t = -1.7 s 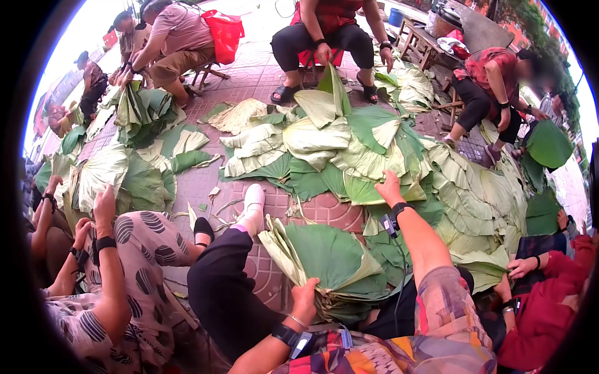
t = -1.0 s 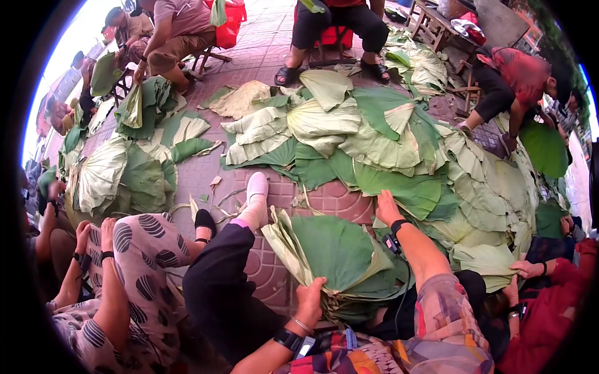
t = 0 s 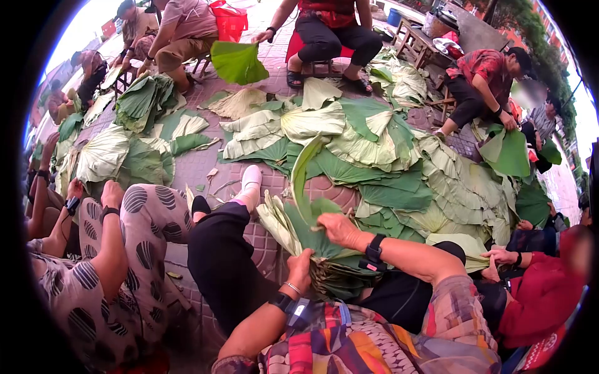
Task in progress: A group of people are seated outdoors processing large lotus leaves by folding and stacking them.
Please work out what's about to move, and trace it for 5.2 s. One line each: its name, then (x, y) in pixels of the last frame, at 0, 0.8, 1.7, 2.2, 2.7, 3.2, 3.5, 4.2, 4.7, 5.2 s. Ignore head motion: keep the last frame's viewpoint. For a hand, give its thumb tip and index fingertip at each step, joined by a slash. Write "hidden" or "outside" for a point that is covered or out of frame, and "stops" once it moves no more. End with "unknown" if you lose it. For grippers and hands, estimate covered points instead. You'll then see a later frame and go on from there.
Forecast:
stack of folded lotus leaves: (323, 254) (320, 253) (316, 242) (312, 239) (316, 240) (323, 247) (321, 253) (326, 252) (330, 248) (325, 242)
light green folded lotus leaf: (307, 182) (323, 226) (324, 228) (319, 225) (323, 225) (326, 228) hidden hidden hidden hidden
green folded lotus leaf: (346, 167) (346, 167) (346, 167) (345, 162) (340, 150) (320, 111) (321, 221) (327, 221) stops
right hand: (328, 225)/(322, 221) (341, 256)/(318, 250) (336, 189)/(340, 184) (346, 167)/(354, 170) (355, 158)/(356, 155) (351, 135)/(350, 131) (341, 251)/(327, 243) (337, 267)/(322, 256) (352, 209)/(353, 205) (362, 185)/(365, 185)

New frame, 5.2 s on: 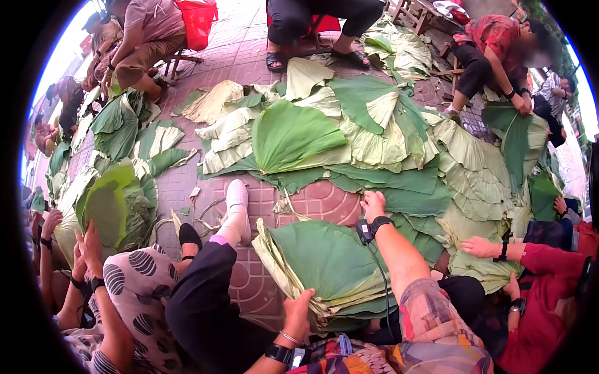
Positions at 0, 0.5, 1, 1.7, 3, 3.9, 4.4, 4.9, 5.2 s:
stack of folded lotus leaves: (326, 279) (327, 280) (330, 289) (332, 297) (326, 304) (337, 292) (336, 285) (339, 264) (340, 260)
large blue-green lotus leaf: (408, 198) (401, 177) (365, 183) (347, 234) (350, 284) (353, 254) (341, 254) (345, 248) (348, 245)
right hand: (367, 189)/(371, 188) (368, 157)/(370, 161) (388, 167)/(386, 170) (359, 251)/(365, 248) (337, 300)/(335, 296) (399, 277)/(393, 260) (399, 275)/(399, 267) (394, 266)/(396, 258) (399, 258)/(400, 248)

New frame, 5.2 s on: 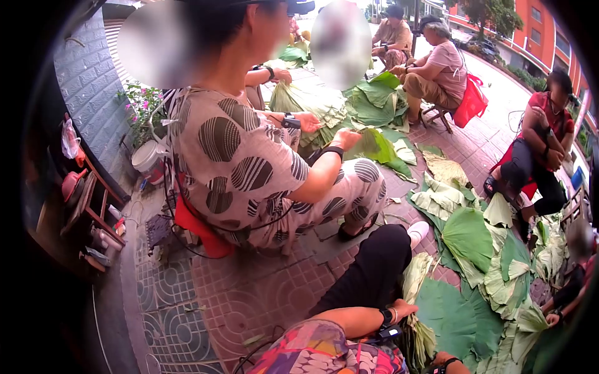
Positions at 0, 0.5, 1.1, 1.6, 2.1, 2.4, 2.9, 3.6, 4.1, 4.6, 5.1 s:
stack of folded lotus leaves: (421, 323) (430, 331) (429, 317) (430, 326) (410, 326) (412, 329) (410, 324) (415, 327) (419, 322) stops
large blue-green lotus leaf: (446, 313) (456, 315) (525, 281) (445, 306) (430, 309) (440, 316) (439, 311) (441, 316) stops
right hand: (431, 363)/(436, 360) (480, 343)/(487, 337) (547, 255)/(550, 240) (456, 330)/(454, 326) (419, 341)/(426, 333) (453, 325)/(456, 317) (421, 325)/(421, 309) (416, 332)/(416, 312) (454, 325)/(456, 321) (453, 328)/(457, 321) (457, 321)/(463, 309)

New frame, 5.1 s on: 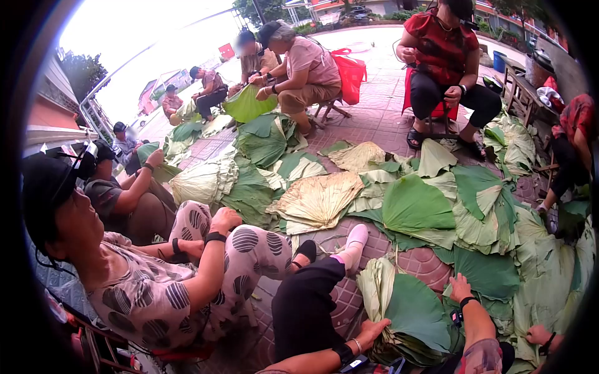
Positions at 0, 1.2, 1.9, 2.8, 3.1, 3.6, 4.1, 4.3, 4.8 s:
dark green fan-shaped lotus leaf: (487, 272) (488, 232) (416, 306) (416, 303) (415, 298) (416, 301) (420, 304) (420, 307) (414, 308)
dark green floppy lotus leaf: (416, 242) (416, 242) (416, 242) (416, 242) (416, 242) (419, 244) (449, 227) (466, 203) (434, 264)
right hand: (453, 290)/(452, 275) (506, 228)/(507, 227) (400, 326)/(400, 318) (450, 272)/(452, 273) (453, 257)/(453, 262) (457, 247)/(458, 251) (480, 216)/(479, 218) (496, 196)/(496, 200) (457, 272)/(452, 272)

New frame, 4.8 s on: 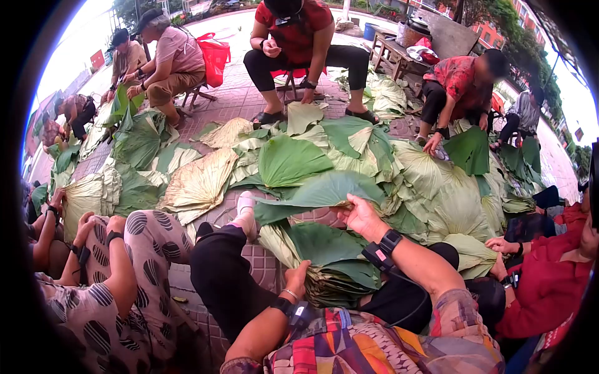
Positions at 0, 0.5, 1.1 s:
dark green floppy lotus leaf: (323, 194) (319, 233) (319, 226)
right hand: (348, 193)/(344, 195) (336, 237)/(337, 236) (342, 234)/(333, 222)

